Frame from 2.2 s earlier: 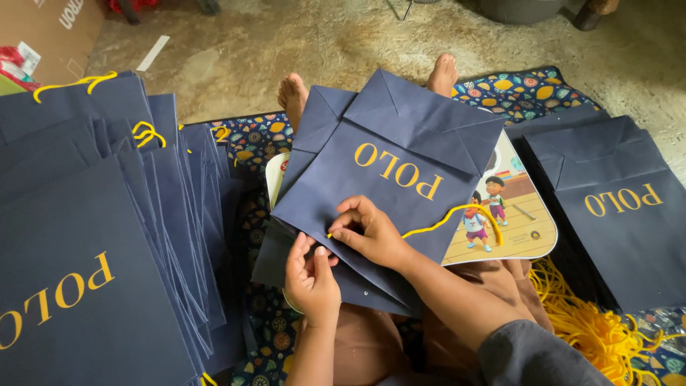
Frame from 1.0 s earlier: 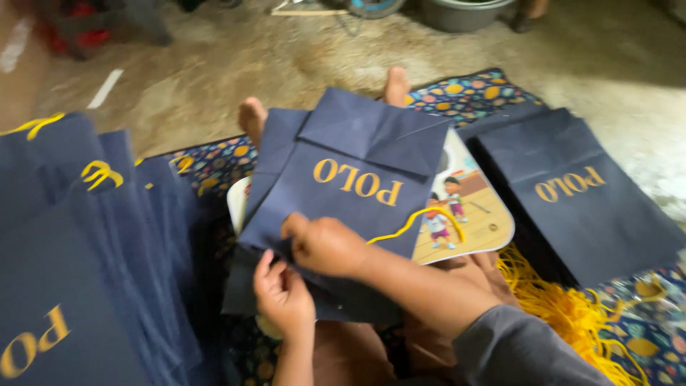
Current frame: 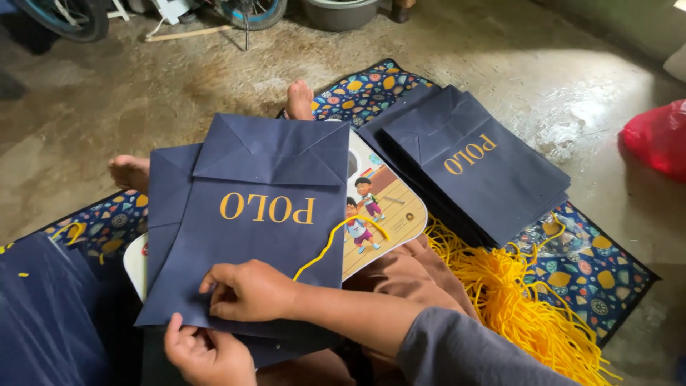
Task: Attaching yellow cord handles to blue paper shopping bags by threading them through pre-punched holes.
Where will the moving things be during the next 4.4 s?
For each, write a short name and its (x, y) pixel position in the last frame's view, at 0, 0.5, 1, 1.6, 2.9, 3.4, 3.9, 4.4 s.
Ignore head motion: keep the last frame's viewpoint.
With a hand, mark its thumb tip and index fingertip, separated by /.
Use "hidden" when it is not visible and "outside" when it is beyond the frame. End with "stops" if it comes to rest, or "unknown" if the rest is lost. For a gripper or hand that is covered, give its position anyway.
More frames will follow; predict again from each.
navy POLO paper bag: (260, 220) (253, 226) (252, 225) (254, 224) (253, 223) (250, 228) stops
yellow cord handle: (317, 258) (301, 266) (295, 271) (296, 281) (225, 330) stops
small thin metal pin tool: (394, 200) (394, 200) (394, 200) (394, 200) (391, 204) (292, 279) (279, 293) (267, 307)
left hand: (216, 328)/(177, 318) (216, 330)/(176, 322) (211, 328)/(177, 314) (223, 314)/(178, 315) (269, 350)/(250, 328) (256, 347)/(238, 327) (262, 323)/(242, 304) (263, 324)/(243, 307)
right hand: (219, 310)/(210, 292) (217, 305)/(201, 293) (210, 306)/(209, 300) (210, 328)/(202, 309) (390, 207)/(387, 205) (304, 287)/(293, 284) (291, 298)/(285, 295) (276, 309)/(271, 306)

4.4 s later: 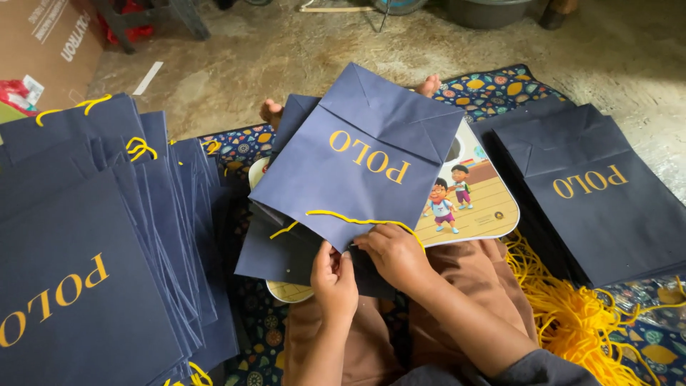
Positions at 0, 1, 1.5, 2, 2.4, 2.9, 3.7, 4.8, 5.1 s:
navy POLO paper bag: (360, 169) (362, 171) (359, 172) (356, 168) (360, 173) (358, 172) (354, 176) (351, 182) (349, 181)
yellow cord handle: (341, 217) (341, 217) (341, 217) (341, 217) (345, 221) (336, 217) (321, 217) (306, 229) (309, 228)
right hand: (364, 245)/(360, 241) (358, 252)/(359, 248) (443, 213)/(437, 204) (437, 245)/(423, 238) (414, 254)/(410, 252) (364, 247)/(363, 245) (351, 245)/(347, 241) (355, 254)/(352, 239) (357, 260)/(348, 244)

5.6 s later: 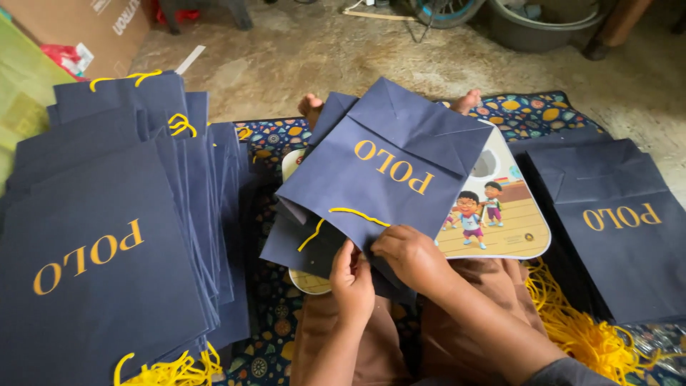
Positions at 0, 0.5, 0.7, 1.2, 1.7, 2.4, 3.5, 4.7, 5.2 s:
navy POLO paper bag: (384, 180) (385, 177) (384, 177) (385, 177) (387, 176) (386, 180) (398, 184) stops
yellow cord handle: (359, 213) (359, 213) (358, 215) (353, 215) (353, 211) (358, 213) (362, 243) stops
left hand: (365, 260)/(354, 240) (365, 259)/(355, 237) (365, 260)/(354, 237) (366, 259)/(356, 236) (371, 260)/(357, 236) (364, 257)/(355, 237) (388, 332)/(374, 302) (395, 302)/(382, 289) (379, 289)/(377, 285)
right hand: (384, 254)/(376, 250) (380, 251)/(383, 244) (383, 255)/(380, 251) (378, 248)/(376, 246) (380, 248)/(376, 232) (373, 265)/(379, 243) (399, 324)/(400, 319) (388, 287)/(384, 279) (388, 278)/(381, 282)

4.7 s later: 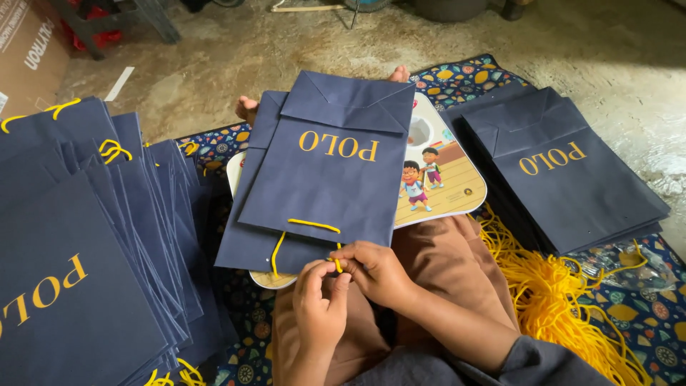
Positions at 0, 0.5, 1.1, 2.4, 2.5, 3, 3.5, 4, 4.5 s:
left hand: (349, 276)/(335, 266) (334, 267)/(329, 264) (323, 274)/(321, 274) (321, 276)/(317, 275) (321, 278)/(318, 277) (321, 278)/(318, 280) (313, 279)/(311, 279) (338, 280)/(332, 281) (332, 286)/(327, 295)
right hand: (343, 264)/(337, 257) (343, 256)/(337, 261) (345, 269)/(339, 264) (343, 274)/(332, 270) (342, 275)/(333, 275) (339, 284)/(331, 277) (342, 271)/(336, 267) (342, 271)/(335, 269) (344, 265)/(343, 264)

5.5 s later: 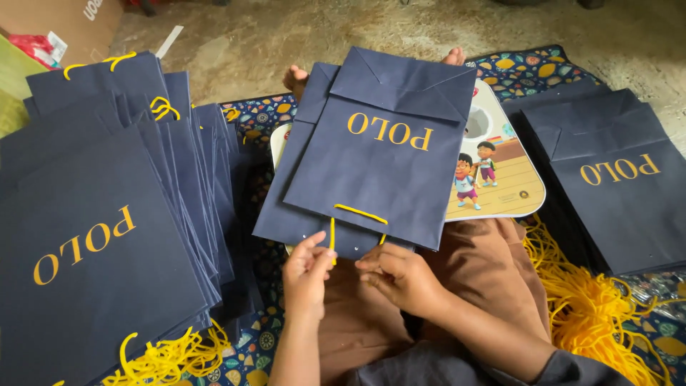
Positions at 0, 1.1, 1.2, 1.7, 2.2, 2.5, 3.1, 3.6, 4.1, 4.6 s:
yellow cord handle: (360, 213) (373, 219) (374, 227) (368, 221) (320, 217) (323, 212) (324, 209) (324, 214) (316, 229) (324, 236)
left hand: (330, 256)/(325, 236) (349, 235)/(347, 228) (345, 253)/(343, 244) (332, 261)/(330, 248) (321, 225)/(304, 208) (325, 222)/(306, 200) (319, 217)/(315, 210) (324, 217)/(318, 212) (322, 236)/(299, 213) (321, 245)/(314, 241)
right hand: (366, 278)/(361, 268) (367, 332)/(366, 331) (368, 314)/(371, 319) (339, 255)/(337, 255) (325, 214)/(324, 213) (332, 212)/(329, 209) (329, 210)/(324, 212) (333, 213)/(323, 219) (331, 229)/(327, 228) (336, 231)/(334, 231)

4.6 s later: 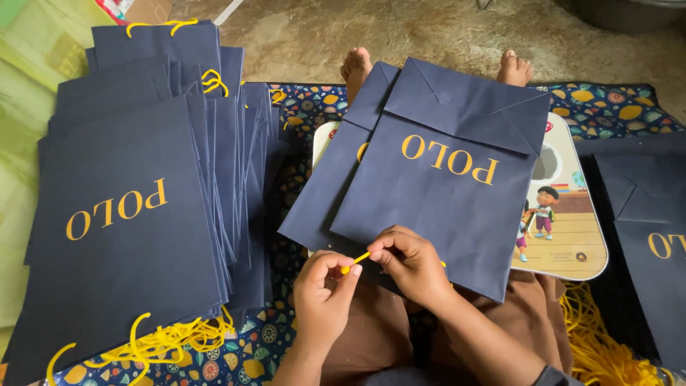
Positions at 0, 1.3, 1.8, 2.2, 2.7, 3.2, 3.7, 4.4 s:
yellow cord handle: (361, 258) (413, 259) (412, 258) (411, 258) (414, 258) (414, 261) (413, 259) (421, 253)
left hand: (357, 269)/(351, 265) (364, 292)/(364, 290) (370, 292)/(357, 281) (364, 292)/(354, 290) (368, 298)/(360, 302) (363, 314)/(362, 314) (366, 300)/(349, 287) (369, 296)/(354, 315)
right hand: (374, 254)/(372, 254) (381, 280)/(374, 283) (374, 286)/(368, 283) (377, 283)/(370, 281) (377, 287)/(367, 285) (373, 280)/(365, 285) (375, 285)/(358, 279) (373, 292)/(364, 288)

